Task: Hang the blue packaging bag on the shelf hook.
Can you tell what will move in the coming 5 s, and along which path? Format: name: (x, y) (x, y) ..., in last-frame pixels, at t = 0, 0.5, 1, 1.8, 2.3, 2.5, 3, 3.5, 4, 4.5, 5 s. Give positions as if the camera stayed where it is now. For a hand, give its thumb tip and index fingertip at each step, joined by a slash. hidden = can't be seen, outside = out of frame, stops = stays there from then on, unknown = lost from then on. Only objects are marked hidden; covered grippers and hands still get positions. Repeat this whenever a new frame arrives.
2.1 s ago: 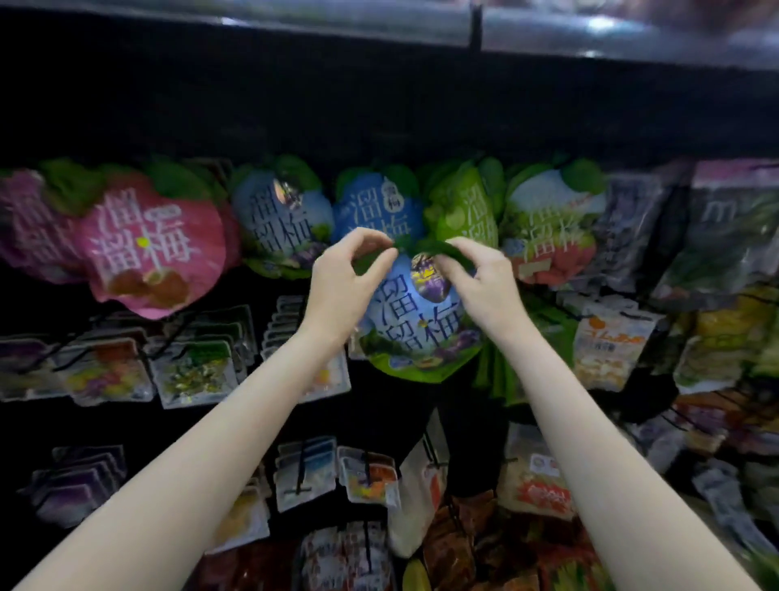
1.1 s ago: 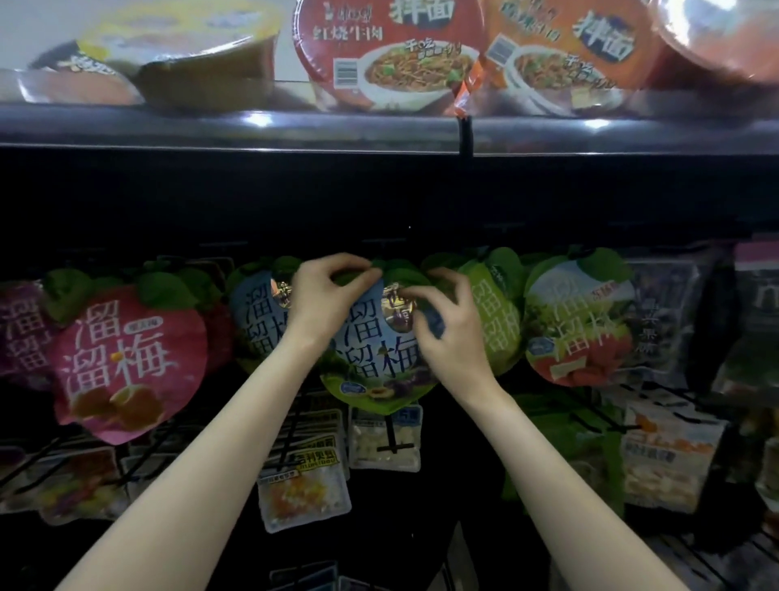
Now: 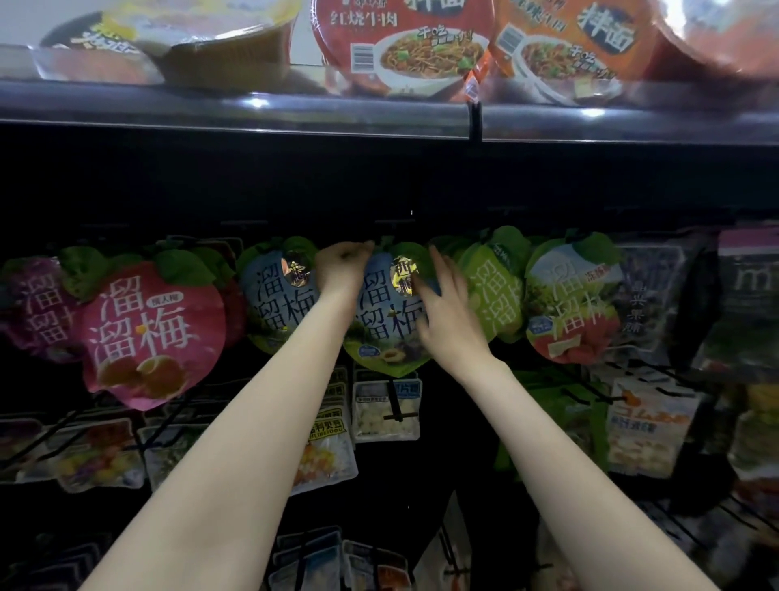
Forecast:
light blue prune pouch with gold label: (392, 310) (390, 304) (390, 304) (383, 310) (437, 358) (354, 347) (280, 329) (279, 321) (288, 314) (272, 300) (272, 300)
dark blue plum pouch: (362, 283) (362, 283) (362, 283) (362, 283) (362, 283) (362, 283) (362, 283) (362, 283) (362, 283) (382, 296) (393, 282)
left hand: (372, 240)/(369, 240) (255, 323)/(252, 289) (220, 360)/(226, 320) (337, 312)/(323, 267) (303, 314)/(302, 279) (281, 282)/(283, 253) (255, 284)/(258, 250) (255, 296)/(259, 258) (276, 301)/(265, 268) (317, 365)/(330, 326) (304, 370)/(317, 339)
right hand: (419, 309)/(412, 270) (336, 327)/(325, 301) (289, 319)/(317, 268) (428, 257)/(424, 248) (433, 281)/(429, 277) (360, 266)/(352, 251) (287, 252)/(268, 236) (290, 247)/(267, 233) (309, 278)/(289, 248) (366, 333)/(392, 329) (420, 322)/(414, 310)

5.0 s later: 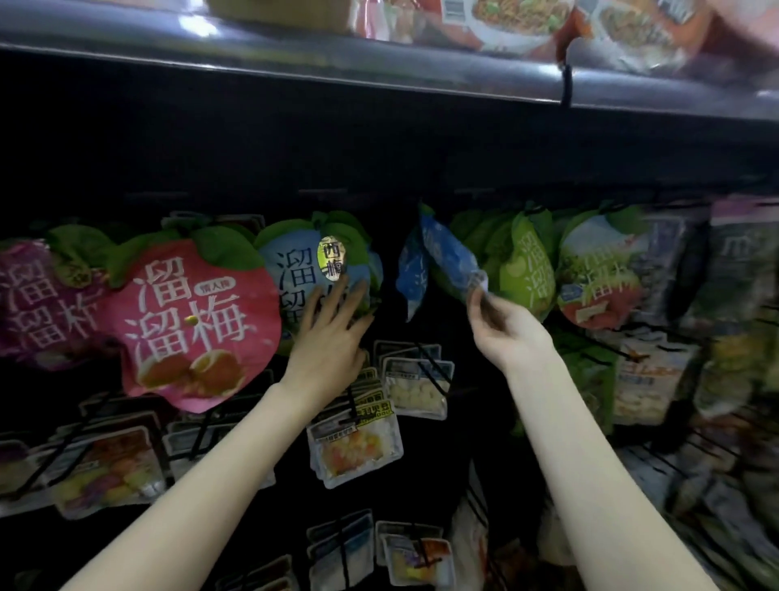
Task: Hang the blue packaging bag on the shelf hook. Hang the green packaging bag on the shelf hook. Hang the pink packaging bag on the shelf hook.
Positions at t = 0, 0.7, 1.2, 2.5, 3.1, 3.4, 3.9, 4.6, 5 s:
dark blue plum pouch: (450, 256) (427, 269) stops
pink plum pouch: (189, 319) (189, 319) (189, 319) (170, 311) (263, 313) (247, 317) (253, 340) (352, 342) (329, 338)
left hand: (352, 354)/(363, 320) (465, 302)/(464, 268) (516, 321)/(528, 288) (254, 324)/(239, 276) (159, 361)/(147, 328) (145, 304)/(106, 258) (159, 340)/(105, 279) (174, 278)/(132, 242) (197, 305)/(171, 283)
right hand: (479, 296)/(473, 284) (565, 314)/(574, 309) (598, 257)/(635, 242) (346, 274)/(355, 242) (223, 301)/(265, 269) (210, 309)/(238, 260) (199, 334)/(237, 247) (324, 319)/(358, 261) (280, 319)/(314, 257)

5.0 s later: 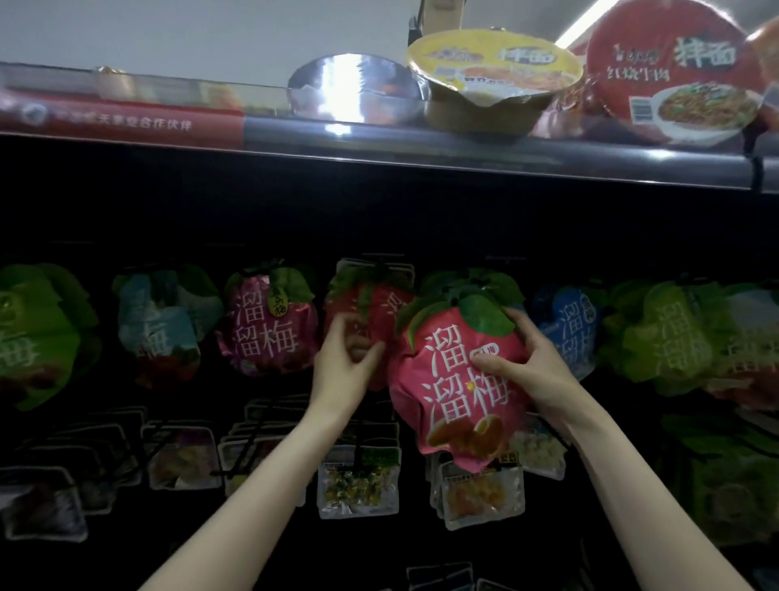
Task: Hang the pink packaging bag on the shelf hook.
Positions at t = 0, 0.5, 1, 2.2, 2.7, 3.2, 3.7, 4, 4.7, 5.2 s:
pink plum pouch: (463, 380) (483, 391) (513, 410) (587, 386) (627, 383) (572, 374) (525, 366) (515, 355) (501, 354) (536, 352)
pink plum pouch: (372, 327) (366, 345) (382, 405) (453, 389) (496, 347) (481, 351) (469, 367) stops
left hand: (384, 341)/(368, 321) (373, 312)/(370, 302) (409, 351)/(405, 337) (462, 311)/(465, 313) (487, 283)/(488, 279) (483, 282)/(483, 277) (492, 288)/(493, 283) (494, 270)/(485, 265) (496, 270)/(494, 269) (495, 272)/(494, 271)
right hand: (466, 363)/(483, 310) (491, 371)/(507, 318) (514, 391)/(528, 335) (571, 368)/(590, 302) (595, 357)/(613, 290) (560, 360)/(567, 286) (529, 350)/(542, 293) (527, 337)/(538, 289) (504, 333)/(534, 310) (548, 303)/(566, 275)

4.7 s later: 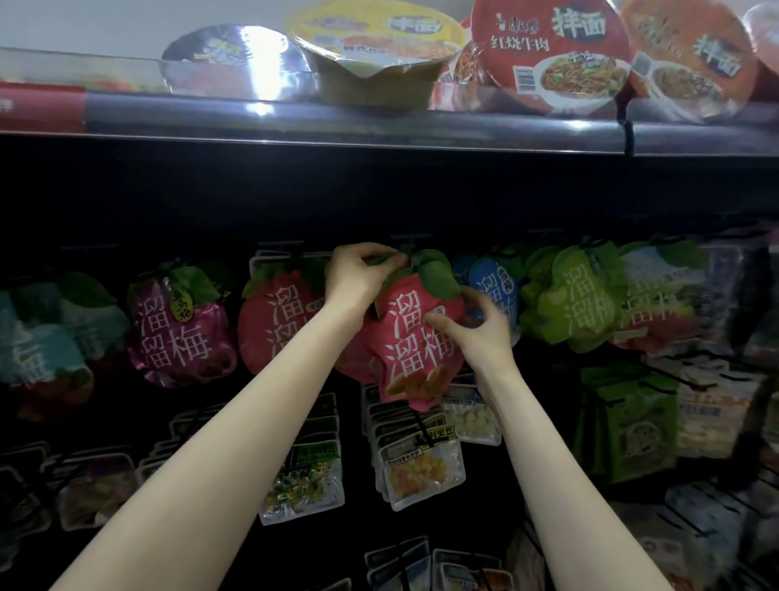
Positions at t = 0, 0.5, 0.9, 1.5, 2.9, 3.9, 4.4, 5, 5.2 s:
pink plum pouch: (417, 333) (447, 326) (444, 332) (453, 330) (420, 333) (378, 330) stops
pink plum pouch: (280, 319) (280, 319) (280, 319) (280, 319) (280, 319) (277, 329) (226, 352) (267, 458) (275, 435)
left hand: (406, 250)/(403, 249) (406, 252)/(403, 251) (400, 260)/(397, 259) (409, 247)/(407, 252) (396, 255)/(403, 246) (266, 319)/(266, 316) (186, 328)/(216, 310) (245, 360)/(264, 365) (258, 323)/(246, 303)
right hand: (420, 312)/(450, 286) (456, 277)/(472, 249) (445, 282)/(457, 255) (456, 282)/(467, 258) (436, 279)/(427, 267) (308, 319)/(323, 270) (270, 321)/(290, 287) (268, 415)/(273, 351) (288, 390)/(289, 324)

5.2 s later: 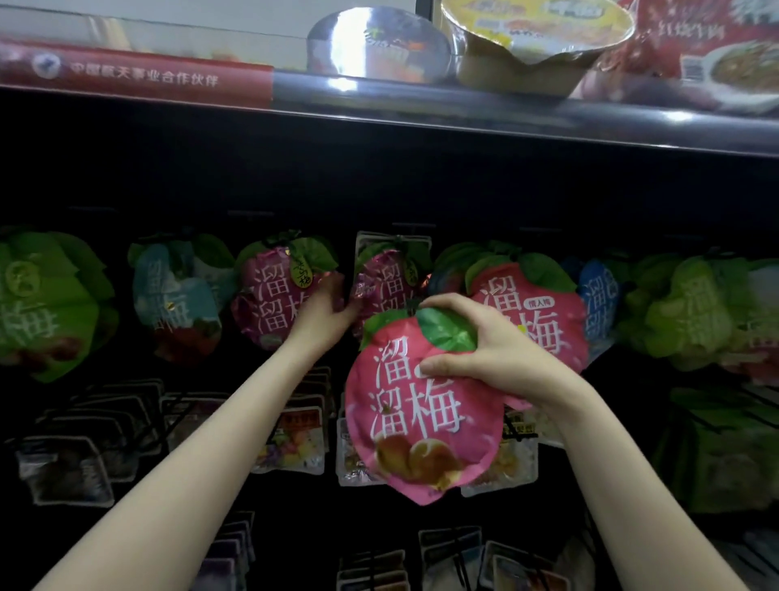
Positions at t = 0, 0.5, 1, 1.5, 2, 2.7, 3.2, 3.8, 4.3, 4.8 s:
pink plum pouch: (424, 405) (480, 385) (491, 371) (454, 376) (382, 391) (325, 406) (314, 373) (326, 368) (353, 354) (454, 349)
magenta plum pouch: (387, 283) (402, 292) (385, 301) (303, 361) (203, 340) (243, 320) (239, 290) (254, 291) (286, 294) (284, 303)
left hand: (365, 298)/(353, 279) (408, 326)/(401, 293) (365, 273)/(367, 282) (285, 297)/(285, 304) (170, 281)/(164, 274) (224, 284)/(224, 284) (254, 228)/(246, 225) (262, 229)/(257, 224) (258, 238)/(255, 237) (402, 285)/(404, 261)
right hand: (416, 366)/(417, 304) (464, 346)/(466, 287) (486, 329)/(491, 276) (456, 328)/(456, 273) (369, 347)/(365, 296) (314, 349)/(310, 290) (308, 316)/(307, 265) (316, 315)/(318, 265) (341, 302)/(349, 240) (475, 294)/(484, 264)

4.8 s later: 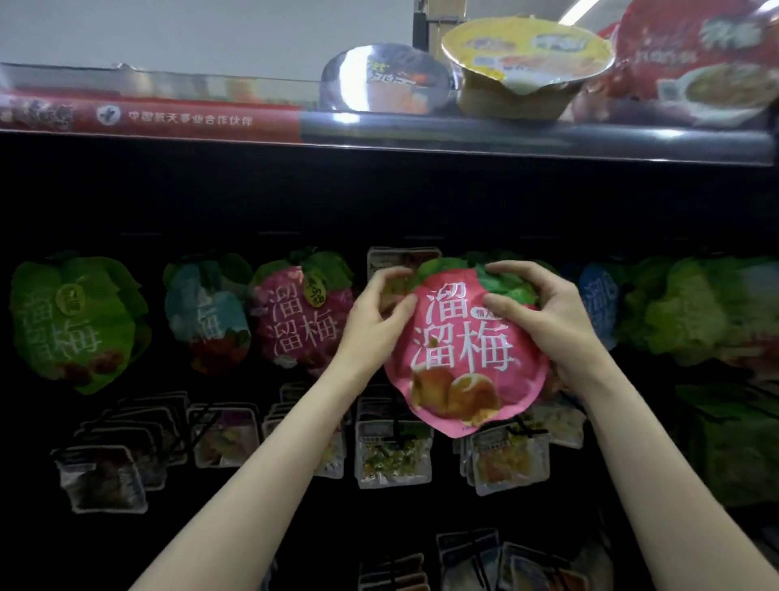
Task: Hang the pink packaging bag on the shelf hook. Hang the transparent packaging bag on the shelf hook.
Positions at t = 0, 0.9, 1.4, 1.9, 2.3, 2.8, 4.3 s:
pink plum pouch: (465, 349) (543, 338) (539, 344) (538, 339) (519, 332) stops
transparent pack of colorful candy cubes: (403, 262) (403, 262) (403, 262) (403, 262) (403, 262) (403, 283) (397, 346)
left hand: (415, 292)/(416, 270) (529, 300)/(522, 267) (515, 290)/(511, 268) (517, 293)/(510, 270) (508, 322)/(507, 283) (345, 357)/(346, 326) (359, 344)/(351, 321)
right hand: (482, 298)/(488, 271) (551, 285)/(530, 274) (557, 286)/(536, 278) (547, 279)/(524, 271) (548, 304)/(522, 278) (369, 332)/(376, 314) (412, 376)/(420, 355)

